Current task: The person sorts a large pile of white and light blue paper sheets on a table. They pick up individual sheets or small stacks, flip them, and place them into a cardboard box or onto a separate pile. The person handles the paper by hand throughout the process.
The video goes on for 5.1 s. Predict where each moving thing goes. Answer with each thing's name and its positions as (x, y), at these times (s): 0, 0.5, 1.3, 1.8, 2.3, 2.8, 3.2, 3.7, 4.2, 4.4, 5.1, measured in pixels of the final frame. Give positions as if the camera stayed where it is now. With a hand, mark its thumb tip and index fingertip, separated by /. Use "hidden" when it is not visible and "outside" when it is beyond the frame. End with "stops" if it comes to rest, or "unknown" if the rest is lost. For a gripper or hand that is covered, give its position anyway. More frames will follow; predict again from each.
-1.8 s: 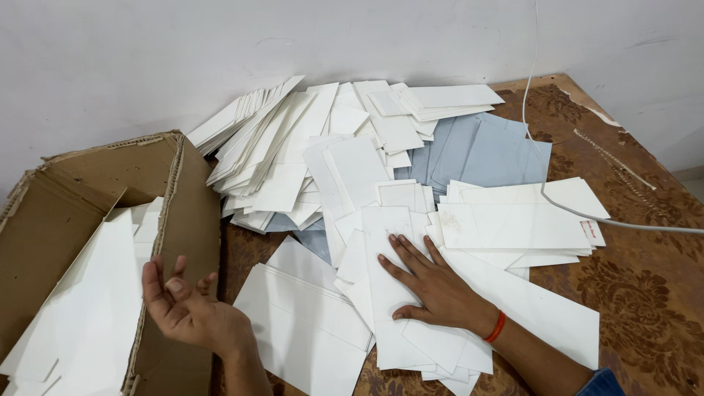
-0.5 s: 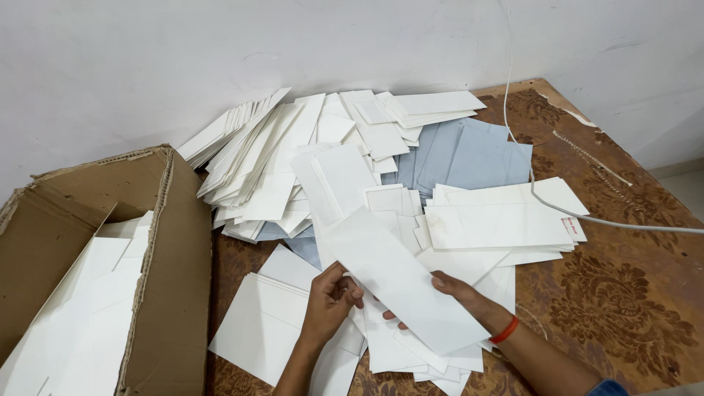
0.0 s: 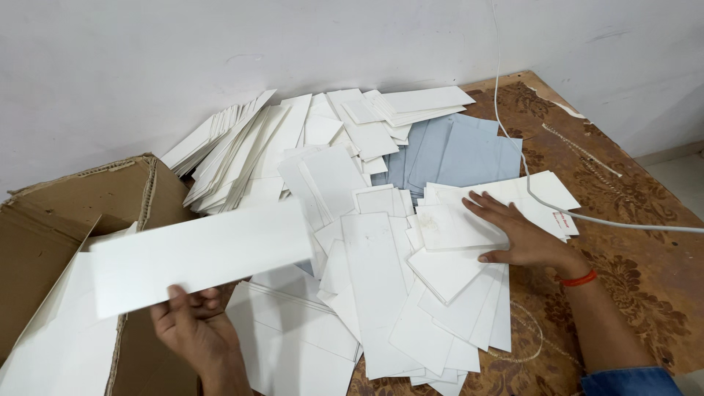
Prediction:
long white paper sheet: (201, 256) (60, 356) (60, 356) (60, 356) (60, 356) (60, 356) (60, 356) hidden hidden hidden hidden
white paper sheet with faint stain: (486, 225) (475, 224) (467, 218) (417, 228) (346, 251) (328, 271) (195, 212) (76, 305) (40, 336) stops
long white paper sheet: hidden hidden hidden hidden hidden hidden (368, 256) (363, 248) (365, 251) (361, 256) (13, 299)
left hand: (172, 287)/(176, 278) (147, 307)/(104, 300) (361, 295)/(342, 257) (366, 298)/(349, 263) (346, 284)/(340, 282) (295, 279)/(288, 267) (189, 286)/(177, 279) (182, 287)/(117, 296) (325, 269)/(299, 237) (328, 272)/(303, 239) (182, 287)/(139, 284)
right hand: (476, 264)/(464, 203) (471, 254)/(459, 211) (468, 259)/(451, 199) (424, 264)/(404, 211) (358, 290)/(340, 233) (371, 301)/(343, 234) (397, 283)/(371, 224) (382, 280)/(372, 219) stops

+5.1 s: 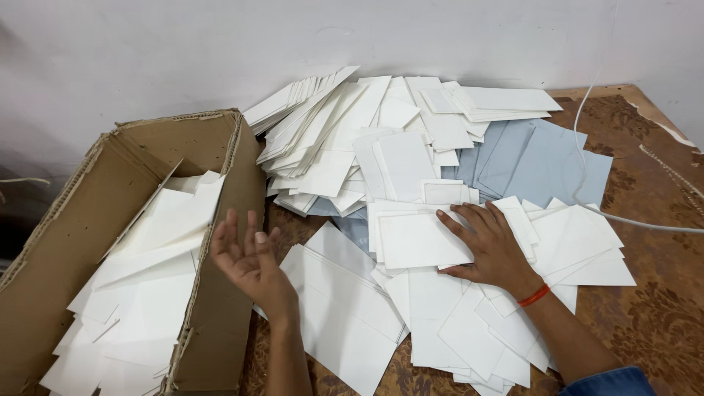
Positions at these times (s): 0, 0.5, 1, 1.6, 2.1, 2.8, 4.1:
long white paper sheet: (442, 239) (447, 238) (389, 244) (144, 267) (141, 281) hidden hidden
white paper sheet: hidden hidden hidden (481, 237) (434, 255) (141, 290) (141, 290)
red and white QR code card: hidden hidden hidden hidden (495, 243) (481, 244) (163, 222)
left hand: (258, 235)/(222, 224) (372, 242)/(359, 223) (330, 240)/(320, 216) (247, 238)/(210, 241) (393, 265)/(396, 239) (291, 232)/(277, 213) (230, 243)/(195, 256)
right hand: (436, 274)/(439, 213) (435, 275)/(438, 215) (435, 275)/(442, 212) (435, 277)/(438, 217) (426, 304)/(417, 255) (432, 277)/(429, 226) (428, 270)/(430, 222)

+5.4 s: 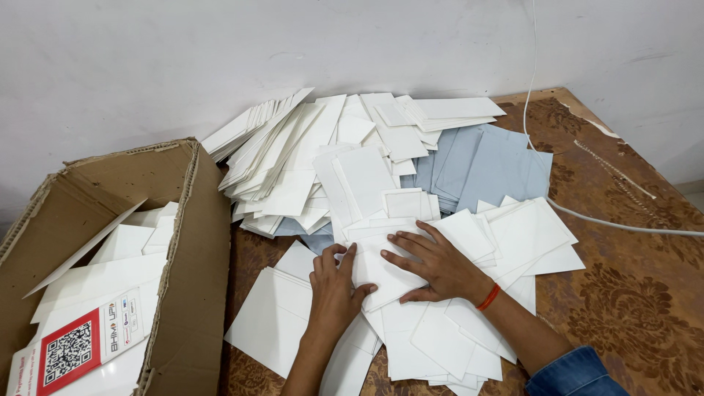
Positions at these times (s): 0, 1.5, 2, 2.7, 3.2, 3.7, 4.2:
long white paper sheet: (407, 264) (102, 340) (102, 340) (102, 340) (102, 340) hidden hidden
long white paper sheet: hidden (399, 267) (405, 258) (401, 264) (92, 295) (90, 372) (90, 372)
long white paper sheet: hidden hidden hidden hidden (405, 259) (404, 264) (177, 182)
left hand: (376, 288)/(354, 247) (367, 277)/(348, 263) (360, 269)/(341, 245) (359, 271)/(353, 262) (193, 282)/(156, 291) (362, 276)/(350, 246) (238, 263)/(217, 264)
right hand: (398, 306)/(381, 253) (398, 303)/(387, 247) (397, 293)/(383, 243) (399, 302)/(385, 258) (399, 295)/(387, 242) (397, 300)/(385, 258) (396, 291)/(388, 233)

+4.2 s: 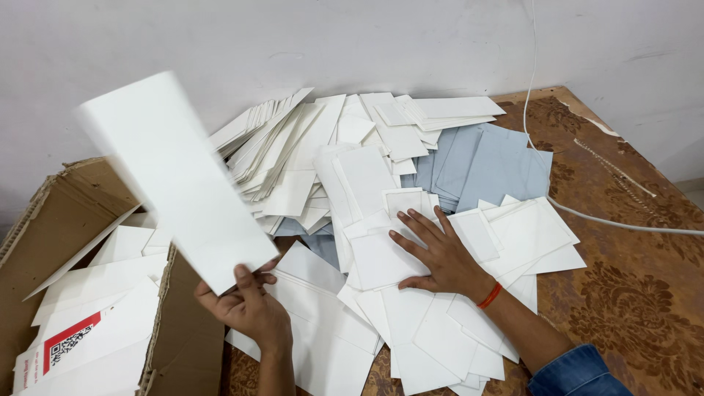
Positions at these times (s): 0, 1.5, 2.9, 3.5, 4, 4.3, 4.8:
long white paper sheet: (179, 183) (102, 351) hidden hidden hidden hidden hidden
glossy white paper sheet: (409, 253) (336, 256) (102, 341) hidden hidden hidden hidden
long off-white paper sheet: hidden hidden (320, 218) (111, 332) (111, 332) (111, 332) (89, 386)
long white paper sheet: hidden hidden (410, 242) (414, 248) (388, 228) (157, 213) (87, 330)
left hand: (240, 264)/(219, 265) (258, 258)/(255, 254) (264, 256)/(261, 256) (251, 252)/(250, 243) (344, 264)/(340, 257) (240, 269)/(213, 264) (230, 264)/(205, 252)
right hand: (398, 291)/(390, 234) (396, 282)/(396, 223) (397, 267)/(401, 218) (399, 284)/(395, 229) (400, 291)/(396, 247) (399, 284)/(391, 243) (402, 275)/(395, 244)

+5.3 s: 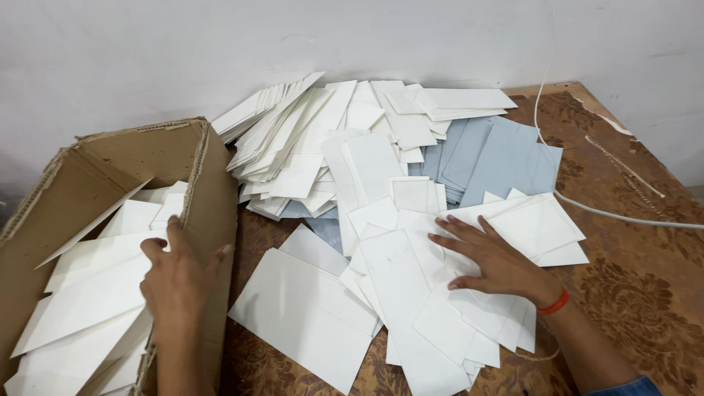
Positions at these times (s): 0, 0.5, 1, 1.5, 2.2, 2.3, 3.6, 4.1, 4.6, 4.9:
glossy white paper sheet: (517, 233) (515, 238) (494, 225) (494, 220) (440, 267) (437, 268) (133, 291) (133, 291) (133, 291) hidden
long white paper sheet: hidden hidden hidden hidden hidden hidden (471, 239) (456, 255) (458, 251) (444, 258)
long white paper sheet with smudge: (405, 303) (402, 302) (402, 255) (401, 214) (404, 224) stops
left hand: (228, 249)/(177, 220) (447, 395)/(446, 337) (413, 343)/(431, 305) (436, 301)/(425, 276) (389, 269)/(374, 241) (386, 273)/(382, 263) (399, 277)/(387, 248) (416, 295)/(394, 250) (413, 291)/(393, 253) (409, 287)/(393, 254)
right hand: (448, 293)/(430, 235) (490, 350)/(477, 269) (450, 273)/(452, 221) (480, 255)/(487, 203) (448, 300)/(432, 249) (451, 301)/(432, 253) (451, 273)/(440, 234) (437, 296)/(426, 263) (441, 274)/(439, 264) (439, 283)/(444, 281)

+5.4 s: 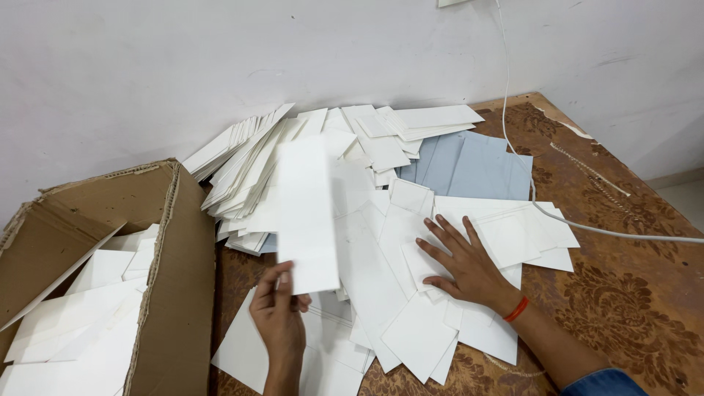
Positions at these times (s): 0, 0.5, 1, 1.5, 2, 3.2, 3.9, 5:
long white paper sheet: (306, 215) (70, 331) (70, 331) (70, 331) (70, 331) hidden hidden hidden
long white paper sheet: (464, 251) (463, 252) (434, 272) (395, 261) (99, 346) (85, 357) hidden hidden
long white paper sheet with smudge: (366, 279) (366, 279) (366, 279) (366, 279) (366, 279) (155, 270) (80, 357) (80, 357)
long white paper sheet: hidden hidden hidden hidden (486, 243) (486, 243) (478, 253) (430, 278)
left hand: (287, 274)/(292, 265) (209, 291)/(201, 282) (377, 298)/(360, 261) (347, 290)/(348, 267) (180, 305)/(146, 300) (194, 304)/(149, 298) (175, 303)/(111, 321) (381, 309)/(380, 270)
right hand: (423, 285)/(419, 243) (463, 289)/(444, 237) (434, 281)/(428, 270) (422, 299)/(410, 280) (424, 360)/(383, 310) (414, 350)/(384, 306) (439, 308)/(415, 259) (422, 334)/(396, 298)

